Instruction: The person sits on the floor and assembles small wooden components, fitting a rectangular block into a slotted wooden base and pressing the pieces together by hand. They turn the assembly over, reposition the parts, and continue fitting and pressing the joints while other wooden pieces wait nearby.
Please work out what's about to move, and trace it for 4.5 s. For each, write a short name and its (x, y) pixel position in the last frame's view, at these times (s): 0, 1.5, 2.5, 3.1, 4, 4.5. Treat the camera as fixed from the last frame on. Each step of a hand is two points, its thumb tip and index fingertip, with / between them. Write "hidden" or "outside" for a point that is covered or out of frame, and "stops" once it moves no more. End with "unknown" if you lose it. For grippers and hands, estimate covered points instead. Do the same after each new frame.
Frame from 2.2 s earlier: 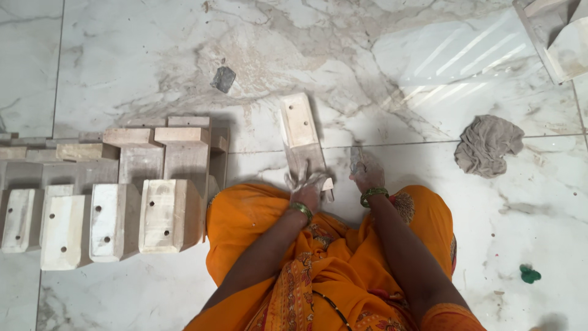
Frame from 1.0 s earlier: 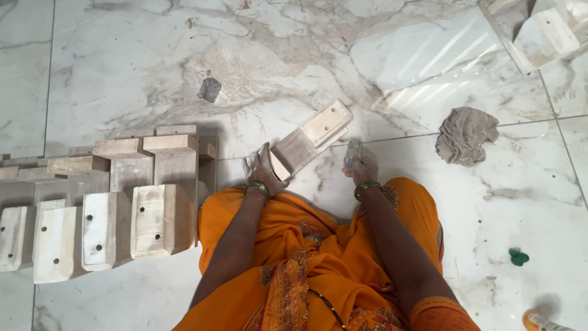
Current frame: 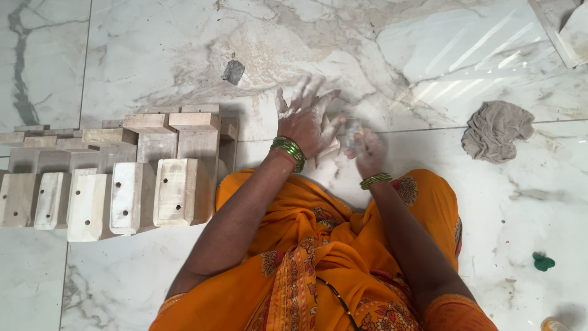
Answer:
right hand: (356, 134)/(352, 131) (322, 150)/(327, 147) (327, 154)/(342, 161) (317, 149)/(324, 139) (313, 150)/(319, 138) (315, 145)/(321, 144)

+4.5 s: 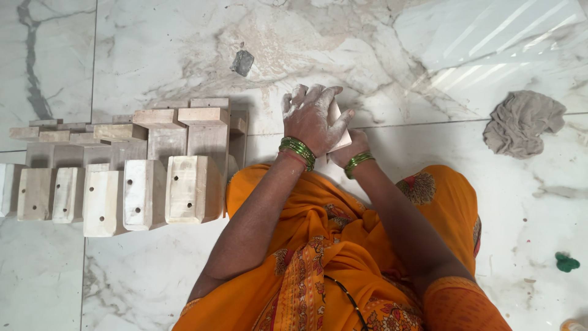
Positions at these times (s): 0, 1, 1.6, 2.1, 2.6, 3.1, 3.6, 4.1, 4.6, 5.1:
wooden bracket with two blocks: (336, 127) (329, 120) (332, 118) (332, 117) (347, 123) (315, 124) (310, 120) (307, 128) stops
left hand: (350, 114)/(339, 91) (343, 136)/(334, 120) (346, 134)/(337, 117) (349, 129)/(336, 111) (373, 113)/(343, 88) (320, 113)/(303, 92) (310, 120)/(294, 93) (305, 123)/(289, 94) stops
right hand: (326, 138)/(333, 138) (336, 152)/(339, 151) (339, 157)/(337, 150) (336, 157)/(336, 152) (357, 143)/(361, 127) (332, 146)/(328, 127) (320, 146)/(314, 126) (337, 140)/(340, 124) (342, 143)/(339, 129) (347, 155)/(341, 134)

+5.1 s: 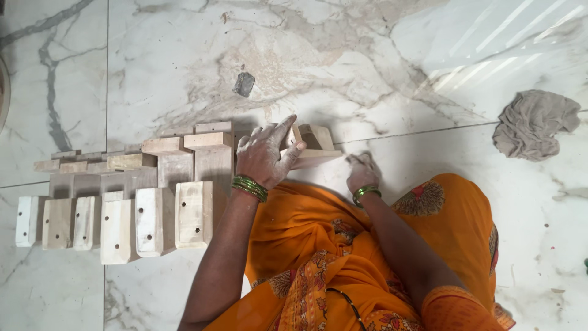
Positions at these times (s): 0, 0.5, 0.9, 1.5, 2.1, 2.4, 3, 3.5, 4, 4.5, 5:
wooden bracket with two blocks: (312, 145) (309, 146) (308, 140) (310, 138) (304, 140) (300, 148) (302, 148) (299, 148) (301, 144) (311, 140) (315, 148)
left hand: (305, 145)/(291, 115) (305, 142)/(291, 112) (310, 143)/(294, 115) (302, 142)/(290, 114) (292, 140)/(281, 115) (283, 142)/(275, 116) (287, 140)/(278, 113) (284, 141)/(276, 114) (289, 139)/(279, 114) (299, 140)/(289, 114) (310, 153)/(304, 118)
right hand: (354, 166)/(346, 145) (345, 166)/(332, 141) (325, 161)/(324, 137) (317, 168)/(314, 144) (315, 166)/(306, 147) (358, 170)/(352, 145) (352, 170)/(342, 146) (345, 172)/(332, 147) (327, 167)/(318, 147) (316, 167)/(306, 152) (368, 139)/(366, 124)

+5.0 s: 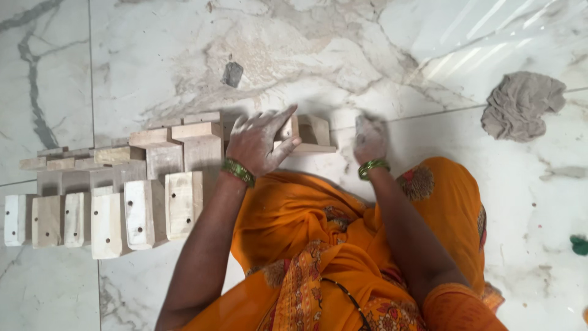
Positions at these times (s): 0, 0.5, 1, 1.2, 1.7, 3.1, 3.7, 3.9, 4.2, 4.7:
wooden bracket with two blocks: (304, 135) (305, 126) (312, 110) (309, 111) (317, 155) (284, 168) (287, 168) (293, 166) (288, 166) (286, 167)
small grey sandpaper piece: (364, 124) (374, 131) (372, 131) (368, 132) (348, 144) hidden hidden hidden hidden hidden
left hand: (299, 140)/(292, 106) (306, 110)/(268, 82) (321, 115)/(282, 62) (311, 109)/(267, 77) (309, 150)/(313, 117) (285, 160)/(262, 153) (287, 158)/(263, 152) (289, 158)/(265, 151) (293, 156)/(267, 150) (289, 158)/(263, 153)
right hand: (359, 126)/(357, 112) (370, 132)/(373, 119) (367, 135)/(368, 126) (362, 132)/(364, 127) (345, 131)/(339, 129) (324, 161)/(305, 142) (325, 159)/(312, 145) (339, 149)/(332, 136) (319, 156)/(305, 144) (319, 147)/(308, 133)

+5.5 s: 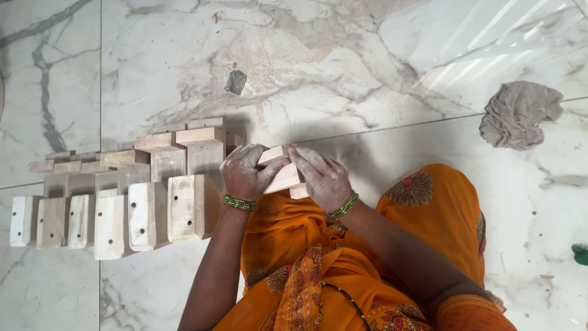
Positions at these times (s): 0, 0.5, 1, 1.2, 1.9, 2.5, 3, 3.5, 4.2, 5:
left hand: (289, 161)/(263, 158) (286, 163)/(262, 159) (279, 166)/(257, 159) (284, 165)/(261, 159) (279, 164)/(255, 160) (273, 165)/(250, 159) (269, 163)/(244, 161) (262, 162)/(241, 162) (264, 162)/(242, 160) (259, 164)/(244, 156)
right hand: (310, 161)/(295, 149) (316, 160)/(306, 140) (348, 161)/(335, 151) (317, 159)/(305, 143) (302, 165)/(288, 150) (300, 156)/(287, 141) (342, 159)/(327, 146) (344, 163)/(330, 151) (348, 158)/(337, 150) (379, 139)/(380, 140)

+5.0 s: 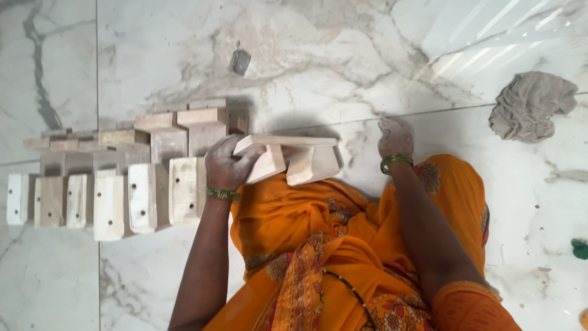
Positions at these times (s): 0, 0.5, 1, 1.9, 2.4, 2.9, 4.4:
wooden bracket with two blocks: (288, 156) (287, 154) (295, 170) (316, 159) (309, 170) (314, 175) (314, 148)
left hand: (264, 149)/(247, 140) (254, 147)/(253, 140) (273, 188)/(276, 168) (276, 172)/(277, 153) (279, 186)/(278, 167) (285, 196)/(285, 175) (286, 171)/(277, 154)
right hand: (385, 127)/(385, 128) (390, 126)/(389, 118) (381, 129)/(382, 121) (380, 130)/(381, 130) (373, 155)/(361, 154) (369, 166)/(364, 161) (362, 138)/(356, 128)

